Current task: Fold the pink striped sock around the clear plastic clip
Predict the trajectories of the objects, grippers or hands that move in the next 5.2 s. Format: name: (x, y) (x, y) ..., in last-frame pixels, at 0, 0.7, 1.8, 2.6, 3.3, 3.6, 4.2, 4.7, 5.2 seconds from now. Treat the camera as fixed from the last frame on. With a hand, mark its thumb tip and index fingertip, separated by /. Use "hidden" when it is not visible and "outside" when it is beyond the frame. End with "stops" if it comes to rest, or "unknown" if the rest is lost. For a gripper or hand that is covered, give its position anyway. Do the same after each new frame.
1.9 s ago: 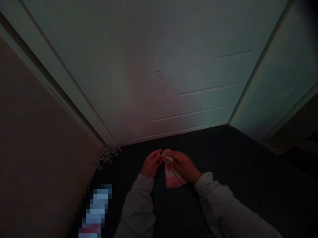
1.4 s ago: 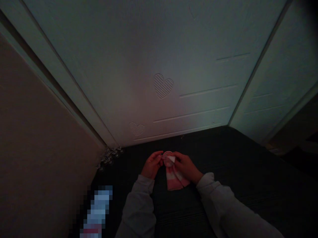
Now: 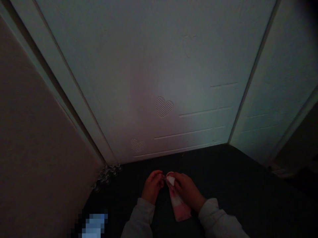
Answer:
pink striped sock: (178, 198) (178, 195) (177, 194) (171, 184) (174, 183) stops
clear plastic clip: (165, 178) (165, 177) (163, 178) (162, 172) (163, 169) stops
left hand: (162, 174)/(161, 172) (162, 175)/(161, 173) (160, 173)/(158, 169) (160, 168)/(160, 167) (161, 166)/(161, 163) (161, 166)/(161, 162) (161, 167)/(161, 162) (159, 164)/(160, 167) (158, 165)/(160, 168)
right hand: (175, 181)/(167, 177) (177, 179)/(171, 176) (174, 180)/(168, 176) (171, 173)/(165, 172) (172, 169)/(168, 169) (172, 169)/(167, 169) (172, 171)/(166, 169) (172, 169)/(166, 169) (172, 169)/(169, 172)

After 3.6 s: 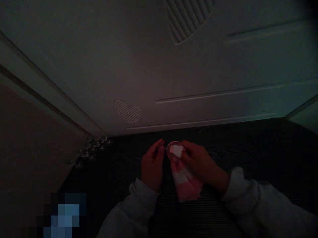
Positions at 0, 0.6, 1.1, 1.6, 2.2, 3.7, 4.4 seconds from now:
pink striped sock: (183, 174) (183, 175) (182, 176) (183, 174) (181, 170) (187, 196) (188, 197)
clear plastic clip: (166, 149) (165, 149) (164, 150) (165, 151) (164, 151) (171, 175) (172, 176)
left hand: (163, 146)/(163, 140) (164, 147)/(164, 140) (160, 144)/(162, 147) (158, 145)/(161, 150) (158, 148)/(158, 142) (167, 175)/(166, 164) (168, 177)/(167, 166)
right hand: (181, 151)/(173, 151) (181, 153)/(170, 150) (180, 152)/(170, 150) (180, 152)/(175, 155) (181, 152)/(173, 152) (190, 177)/(178, 170) (191, 179)/(179, 169)

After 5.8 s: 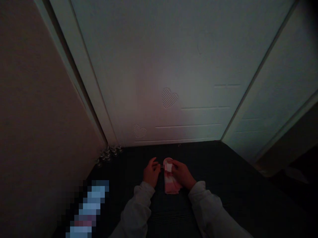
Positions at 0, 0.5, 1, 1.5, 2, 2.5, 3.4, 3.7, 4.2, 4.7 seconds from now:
clear plastic clip: (162, 167) (162, 166) (162, 166) (162, 166) (161, 164) (162, 160) (161, 166) (161, 165) (160, 164) (159, 161)
left hand: (160, 164)/(157, 158) (161, 164)/(160, 162) (160, 166)/(160, 161) (160, 165)/(161, 161) (159, 161)/(159, 160) (157, 163)/(155, 157) (159, 161)/(160, 161) (159, 164)/(159, 160) (157, 161)/(157, 160) (154, 159)/(155, 159)
right hand: (172, 168)/(166, 165) (172, 167)/(166, 163) (173, 168)/(166, 164) (172, 167)/(166, 164) (173, 167)/(167, 163) (174, 164)/(169, 161) (172, 168)/(166, 164) (171, 168)/(164, 163) (171, 164)/(166, 157) (170, 162)/(166, 155)

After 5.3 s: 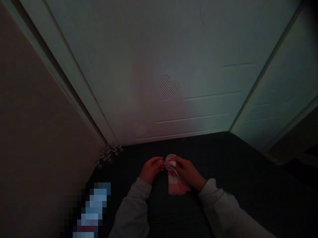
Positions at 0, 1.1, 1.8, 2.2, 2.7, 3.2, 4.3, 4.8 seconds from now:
pink striped sock: (176, 177) (177, 178) (186, 164) (202, 141) (185, 159) stops
clear plastic clip: (165, 163) (165, 163) (183, 141) (185, 141) (164, 164) stops
right hand: (172, 164)/(168, 163) (175, 165)/(169, 163) (191, 149)/(189, 146) (193, 155)/(191, 146) (177, 165)/(170, 162) (176, 165)/(170, 161) (177, 165)/(169, 158) (176, 165)/(170, 157)

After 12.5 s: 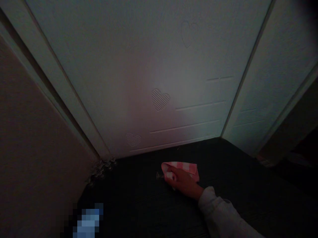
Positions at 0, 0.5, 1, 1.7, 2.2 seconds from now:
clear plastic clip: (160, 176) (159, 176) (162, 173) (165, 170) (165, 172)
right hand: (167, 178)/(166, 172) (167, 178)/(165, 170) (167, 176)/(164, 167) (172, 167)/(168, 171) (169, 171)/(166, 168)

